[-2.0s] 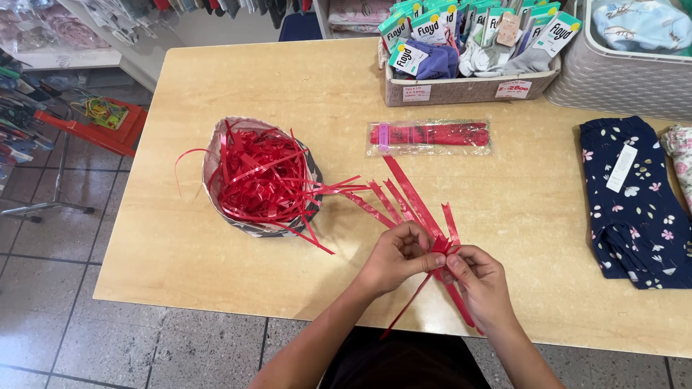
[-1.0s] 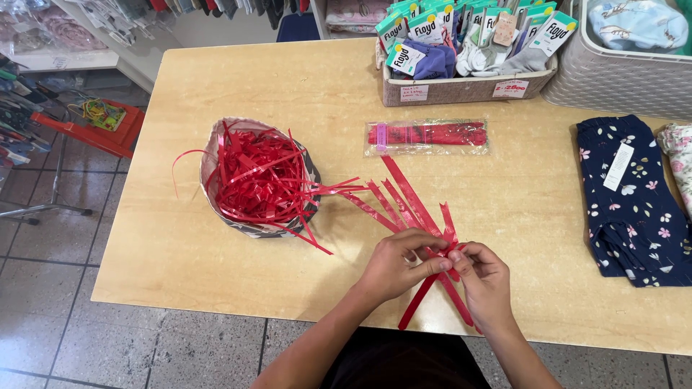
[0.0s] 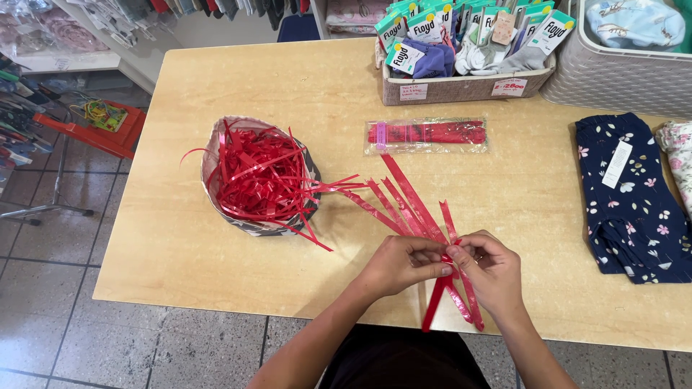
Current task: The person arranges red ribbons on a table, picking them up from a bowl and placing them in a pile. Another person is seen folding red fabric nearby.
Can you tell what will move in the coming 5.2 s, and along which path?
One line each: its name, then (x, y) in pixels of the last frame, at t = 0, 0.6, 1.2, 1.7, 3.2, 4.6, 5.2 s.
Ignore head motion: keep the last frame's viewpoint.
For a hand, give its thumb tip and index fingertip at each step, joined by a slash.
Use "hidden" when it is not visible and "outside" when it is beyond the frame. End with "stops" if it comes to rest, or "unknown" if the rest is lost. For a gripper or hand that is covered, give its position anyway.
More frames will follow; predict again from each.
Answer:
red pull-bow ribbon: (446, 268) (442, 257) (443, 251) (444, 248) (432, 256) stops
left hand: (449, 273)/(447, 252) (439, 244)/(437, 239) (437, 240)/(435, 242) (442, 235)/(442, 237) (441, 231)/(440, 238) (441, 233)/(438, 244) (437, 235)/(434, 245)
right hand: (448, 248)/(454, 242) (444, 269)/(444, 258) (451, 262)/(453, 251) (445, 255)/(442, 241) (454, 233)/(439, 230) (432, 214)/(431, 215) (430, 215)/(428, 214)

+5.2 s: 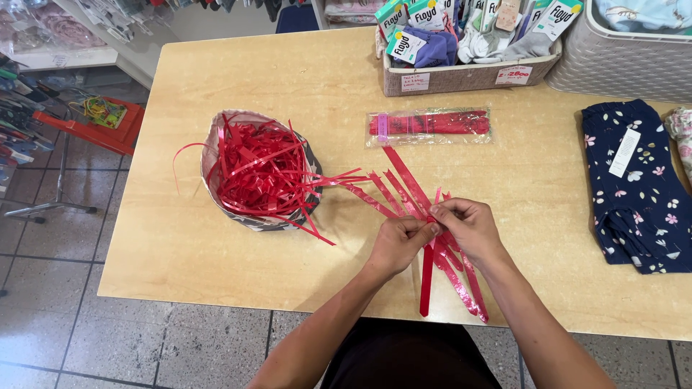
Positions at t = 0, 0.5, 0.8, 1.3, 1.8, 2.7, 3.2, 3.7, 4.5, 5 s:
red pull-bow ribbon: (429, 252) (439, 255) (440, 264) (441, 270) (453, 263) (478, 265) (494, 240) (479, 221) (479, 254) (471, 275)
left hand: (438, 228)/(436, 239) (445, 252)/(445, 255) (445, 260)/(443, 269) (445, 268)/(436, 280) (457, 277)/(437, 219) (487, 248)/(493, 243) (410, 165)/(410, 165) (355, 129)/(358, 133) (493, 220)/(497, 222) (505, 256)/(499, 233)
right hand: (431, 208)/(430, 208) (452, 184)/(450, 184) (464, 167)/(464, 168) (477, 156)/(476, 158) (504, 213)/(501, 203) (495, 258)/(491, 247) (556, 279)/(554, 272) (620, 303)/(614, 295) (511, 240)/(524, 227) (507, 222)/(512, 211)

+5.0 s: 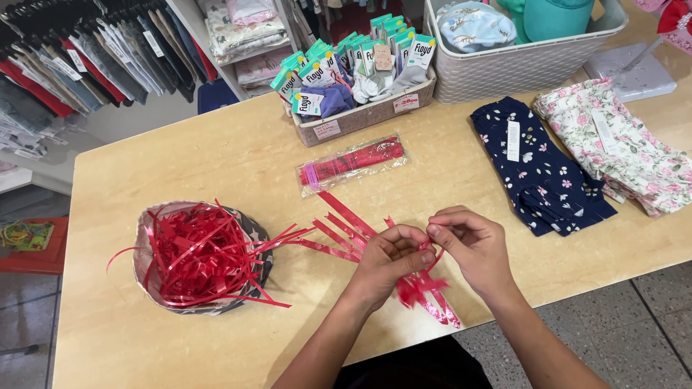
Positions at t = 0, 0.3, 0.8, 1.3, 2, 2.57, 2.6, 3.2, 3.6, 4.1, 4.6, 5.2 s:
red pull-bow ribbon: (416, 286) (415, 250) (411, 255) (399, 257) (402, 257) (403, 258) (403, 257) (413, 255) (425, 250) (448, 266) (430, 219) (412, 223)
left hand: (437, 260)/(427, 240) (426, 249)/(420, 238) (423, 242)/(421, 233) (411, 221)/(404, 213) (409, 218)/(405, 212) (411, 224)/(403, 221) (410, 224)/(402, 222) (422, 228)/(418, 230) (429, 227)/(431, 224) (393, 207)/(405, 204) (290, 179)/(303, 180) (259, 176)/(278, 190)
right hand: (430, 228)/(431, 218) (437, 227)/(432, 225) (425, 236)/(414, 235) (425, 249)/(429, 238) (423, 241)/(407, 246) (424, 249)/(411, 249) (422, 250)/(410, 247) (410, 253)/(409, 249) (424, 244)/(420, 249) (439, 258)/(434, 257) (535, 253)/(514, 245) (548, 230)/(546, 245)

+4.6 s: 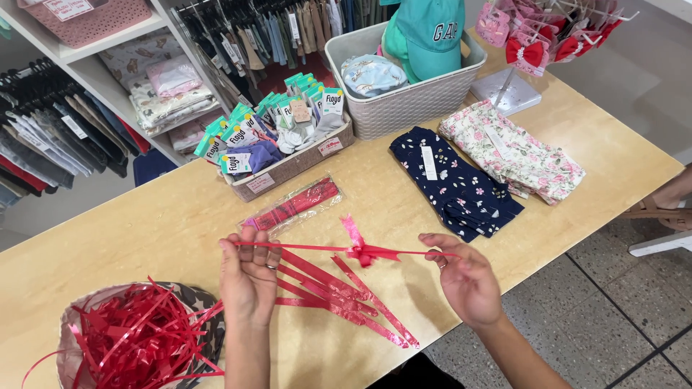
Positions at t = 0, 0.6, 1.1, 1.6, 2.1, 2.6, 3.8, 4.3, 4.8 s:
red pull-bow ribbon: (362, 252) (345, 259) (323, 284) (182, 306) (105, 331) hidden hidden hidden hidden
red pull-bow ribbon: hidden hidden hidden hidden hidden hidden (351, 302) (342, 289) (341, 286)
pile of flat red ribbon strips: (344, 299) (344, 299) (344, 299) (344, 299) (344, 299) (335, 292) (349, 288) (342, 281) (326, 268)
left hand: (223, 241)/(237, 240) (186, 247)/(208, 257) (284, 305)/(285, 298) (128, 337)/(128, 343) (96, 353)/(92, 327) (123, 324)/(110, 293) (360, 320)/(353, 311) (349, 297)/(342, 300) (335, 297)/(333, 295)
right hand: (457, 262)/(438, 260) (464, 239)/(467, 252) (428, 235)/(435, 245) (308, 255)/(306, 265) (304, 293)/(302, 286) (335, 306)/(334, 276) (382, 287)/(381, 284) (367, 316)/(367, 302) (353, 306)/(352, 300)

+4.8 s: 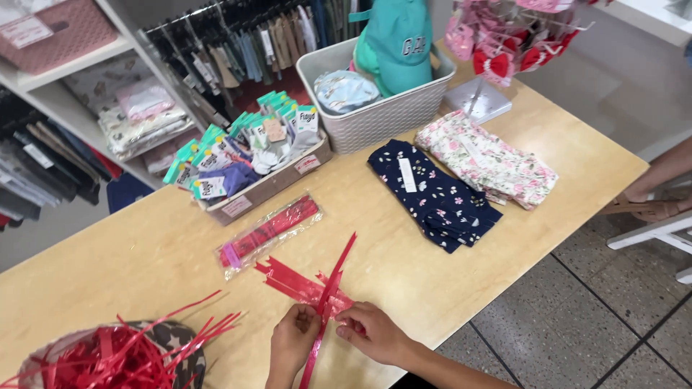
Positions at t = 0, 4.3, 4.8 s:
left hand: (318, 320)/(316, 318) (324, 312)/(331, 311) (305, 303)/(311, 301)
right hand: (337, 329)/(335, 322) (330, 317)/(331, 312) (323, 341)/(320, 338)

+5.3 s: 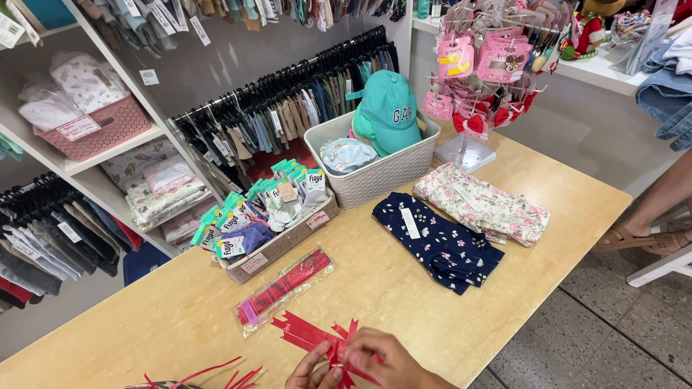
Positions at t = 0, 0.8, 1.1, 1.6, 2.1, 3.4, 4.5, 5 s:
red pull-bow ribbon: (336, 357) (345, 361) (346, 363) (348, 357) (348, 350) (354, 372) (362, 386) (368, 384)
left hand: (341, 372)/(330, 343) (344, 362)/(336, 344) (335, 345)/(331, 335) (338, 347)/(333, 334) (334, 344)/(337, 343) (343, 340)/(348, 348) (358, 350)/(358, 361) (367, 365)/(369, 376)
right hand: (349, 355)/(342, 360) (341, 349)/(333, 330) (352, 363)/(344, 349) (354, 356)/(350, 349) (352, 363)/(351, 359) (355, 346)/(345, 344) (345, 334)/(345, 341) (341, 296)/(340, 298)

